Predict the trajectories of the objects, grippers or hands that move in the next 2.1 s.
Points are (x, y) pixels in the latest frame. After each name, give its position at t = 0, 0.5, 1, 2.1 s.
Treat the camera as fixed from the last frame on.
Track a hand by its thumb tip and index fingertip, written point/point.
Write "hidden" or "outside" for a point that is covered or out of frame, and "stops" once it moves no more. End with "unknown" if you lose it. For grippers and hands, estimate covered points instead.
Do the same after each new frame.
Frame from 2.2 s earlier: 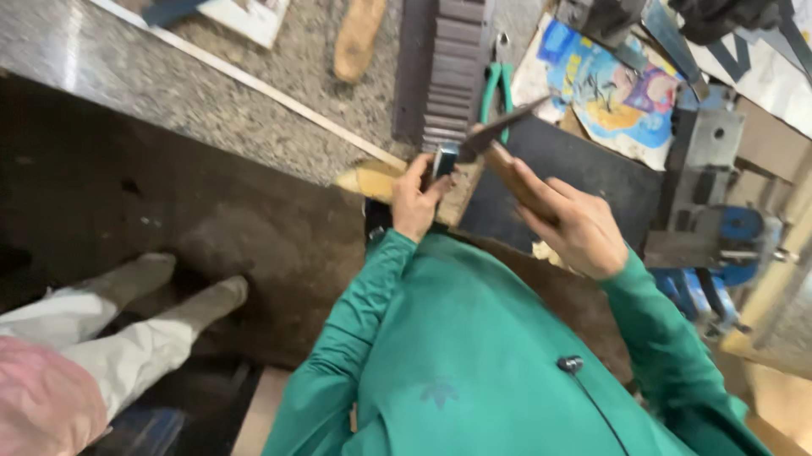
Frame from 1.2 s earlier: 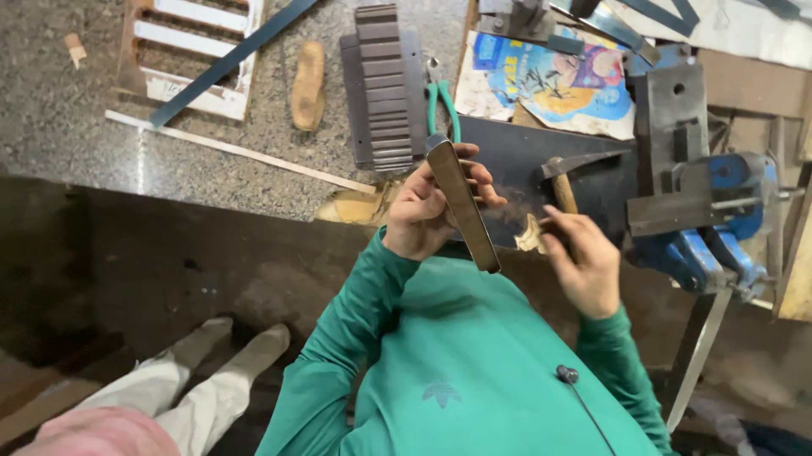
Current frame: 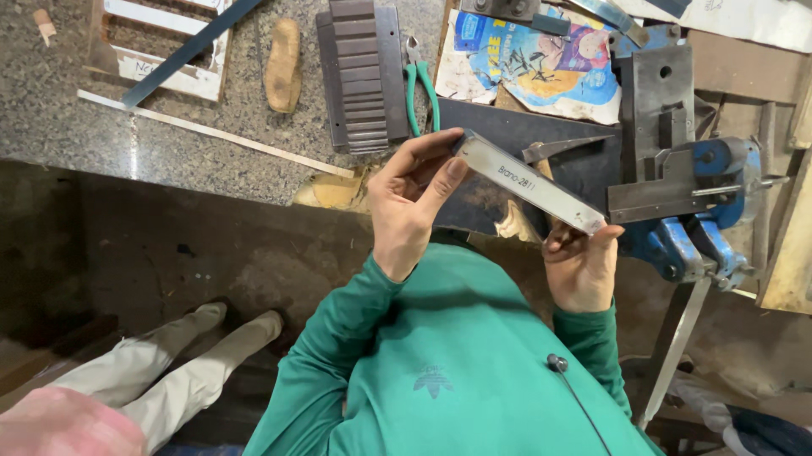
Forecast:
wooden-handled hammer: (547, 177) (547, 177) (547, 177) (580, 195)
wooden block with white label: (530, 185) (539, 181) (512, 170) (564, 165)
bent steel strip loop: (534, 176) (537, 177) (503, 183) (647, 24)
left hand: (459, 168)/(455, 137) (465, 170)/(460, 136) (429, 157)/(442, 153) (574, 126)/(609, 123)
right hand: (621, 233)/(576, 214) (623, 236)/(572, 224) (588, 207)/(553, 205) (552, 207)/(578, 192)

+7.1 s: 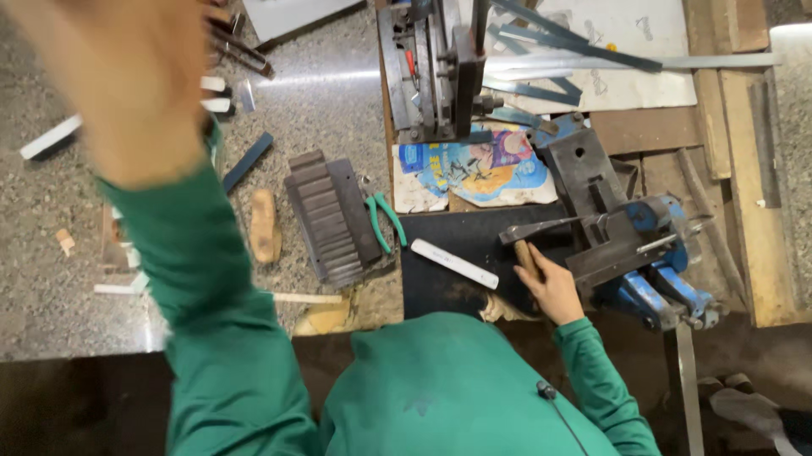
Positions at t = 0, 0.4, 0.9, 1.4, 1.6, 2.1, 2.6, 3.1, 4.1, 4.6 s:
wooden-handled hammer: (529, 263) (496, 284) stops
wooden block with white label: (454, 263) (450, 258) (480, 241) (484, 245) (487, 242) (440, 273) (445, 281) (449, 278) (462, 278) (467, 282)
bent steel strip loop: hidden (377, 265) (394, 266) (397, 262) (400, 266) (402, 272) (426, 278) (444, 275) (462, 275) (465, 278)
left hand: (236, 42)/(238, 42) (311, 223)/(315, 213) (326, 236)/(338, 237) (351, 243)/(368, 248) (358, 252)/(377, 257) (368, 261)/(383, 258) (413, 292)/(404, 266) (375, 273)/(380, 244) (404, 290)/(383, 244) (404, 293)/(393, 251)
right hand: (516, 270)/(526, 243) (469, 278)/(476, 251) (469, 299)/(476, 273) (467, 296)/(472, 271) (472, 295)/(476, 270) (448, 311)/(454, 291) (460, 306)/(462, 283) (501, 327)/(502, 281) (522, 323)/(527, 272) (529, 323)/(534, 271)

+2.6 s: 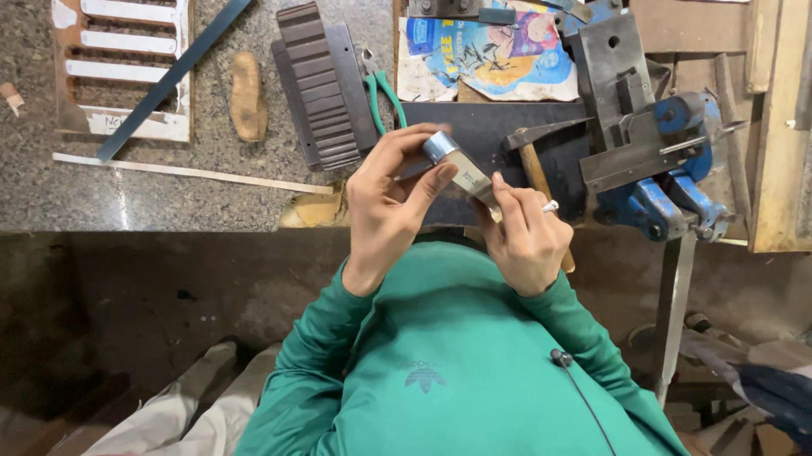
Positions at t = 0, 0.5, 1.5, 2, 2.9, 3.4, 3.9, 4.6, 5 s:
wooden block with white label: (469, 176) (471, 176) (488, 175) (492, 179) (484, 174) (476, 171) (459, 173) (339, 142) (334, 143)
bent steel strip loop: (457, 160) (474, 162) (496, 162) (500, 164) (491, 158) (484, 156) (461, 165) (331, 147) (322, 142)
left hand: (447, 166)/(438, 137) (403, 144)/(408, 116) (436, 164)/(415, 108) (437, 167)/(426, 119) (417, 150)/(417, 115) (428, 154)/(417, 107) (427, 161)/(427, 111) (342, 155)/(319, 138) (331, 146)/(321, 121)
right hand: (485, 203)/(495, 172) (527, 227)/(531, 182) (551, 223)/(559, 173) (559, 222)/(567, 172) (553, 215)/(552, 168) (538, 215)/(534, 171) (515, 224)/(509, 179) (529, 203)/(552, 173) (535, 202)/(555, 176)

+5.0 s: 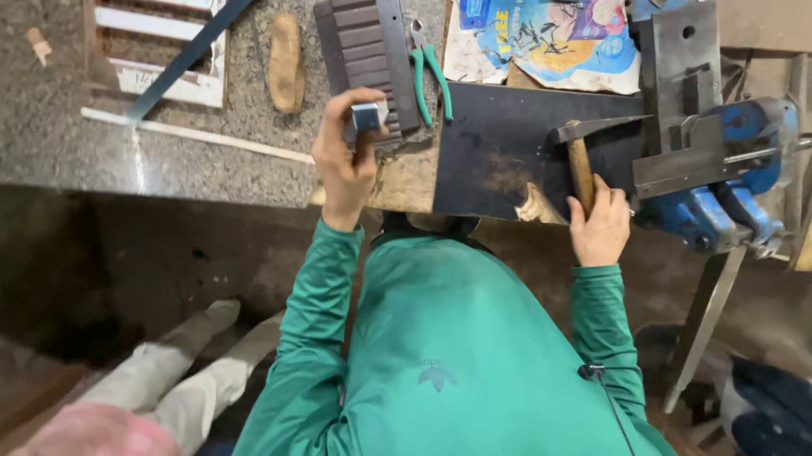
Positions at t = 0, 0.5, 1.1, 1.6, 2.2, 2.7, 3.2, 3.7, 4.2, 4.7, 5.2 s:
wooden-handled hammer: (582, 174) (595, 192) (460, 208) (483, 207) (490, 164) (570, 181) (551, 172) stops
wooden block with white label: (373, 117) (363, 130) (345, 125) (341, 127) (336, 121) (371, 135) (487, 192) (524, 184) (515, 171) (500, 165) (487, 185)
bent steel strip loop: (367, 117) (379, 137) (368, 131) (366, 135) (355, 130) (372, 131) (490, 171) (525, 168) (511, 178) (492, 177) (489, 174)
left hand: (374, 121)/(370, 94) (384, 154)/(380, 134) (384, 153)/(377, 131) (381, 153)/(369, 127) (366, 149)/(357, 124) (333, 147)/(332, 101) (427, 183)/(434, 120) (443, 175)/(429, 140) (428, 153)/(445, 153) (430, 150)/(436, 138) (442, 145)/(436, 129)
right hand: (569, 200)/(595, 175) (575, 216)/(580, 191) (478, 246)/(484, 191) (491, 239)/(505, 174) (500, 197)/(507, 134) (560, 191)/(571, 164) (572, 225)/(577, 180) (602, 219)/(611, 178) (591, 199)/(573, 176) (560, 192)/(554, 177) (550, 200)/(534, 227)

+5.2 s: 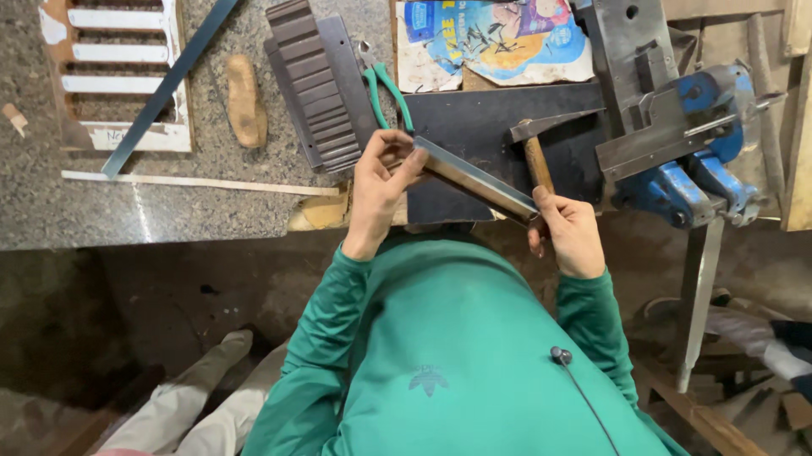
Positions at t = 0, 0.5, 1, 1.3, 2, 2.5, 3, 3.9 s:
wooden block with white label: (473, 186) (474, 184) (473, 186) (473, 191) (470, 190) (481, 169) (477, 154) (493, 158)
bent steel strip loop: (476, 174) (478, 176) (478, 177) (477, 180) (474, 181) (478, 181) (462, 149) (587, 29)
left hand: (422, 154)/(415, 139) (398, 152)/(414, 141) (397, 167)/(410, 141) (398, 174)/(410, 143) (396, 172)/(404, 141) (421, 156)/(430, 152) (458, 155)/(466, 152) (591, 49)/(611, 23)
right hand: (542, 190)/(531, 218) (553, 196)/(526, 195) (559, 199)/(538, 194) (557, 207)/(533, 200) (556, 208)/(533, 202) (549, 184)/(527, 188) (541, 195)/(517, 194) (628, 366)/(646, 376)

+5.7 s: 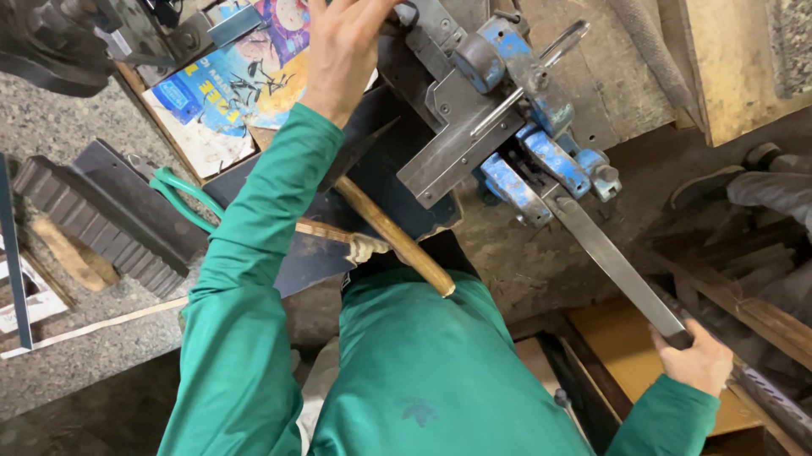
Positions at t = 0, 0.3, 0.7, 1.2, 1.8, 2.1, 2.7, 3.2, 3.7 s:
wooden block with white label: (327, 232) (327, 232) (327, 232) (327, 232) (314, 237) (328, 196) (327, 201) (324, 217) (249, 299)
bent steel strip loop: (401, 14) (404, 18) (412, 17) (352, 26) (167, 324) (169, 344) (186, 326) (191, 329) (176, 345)
left hand: (372, 21)/outside (375, 25)/(397, 1) (380, 28)/(402, 6) (360, 43)/outside (100, 318)/(89, 278) (93, 339)/(98, 317) (124, 316)/(115, 293) (125, 312)/(120, 301) (108, 333)/(110, 310)
right hand: (653, 327)/(678, 322) (643, 317)/(665, 319) (642, 321)/(663, 318) (630, 300)/(659, 286) (347, 246)/(336, 218) (358, 213)/(357, 198) (354, 217)/(351, 201) (355, 230)/(351, 219) (303, 324)/(270, 302)

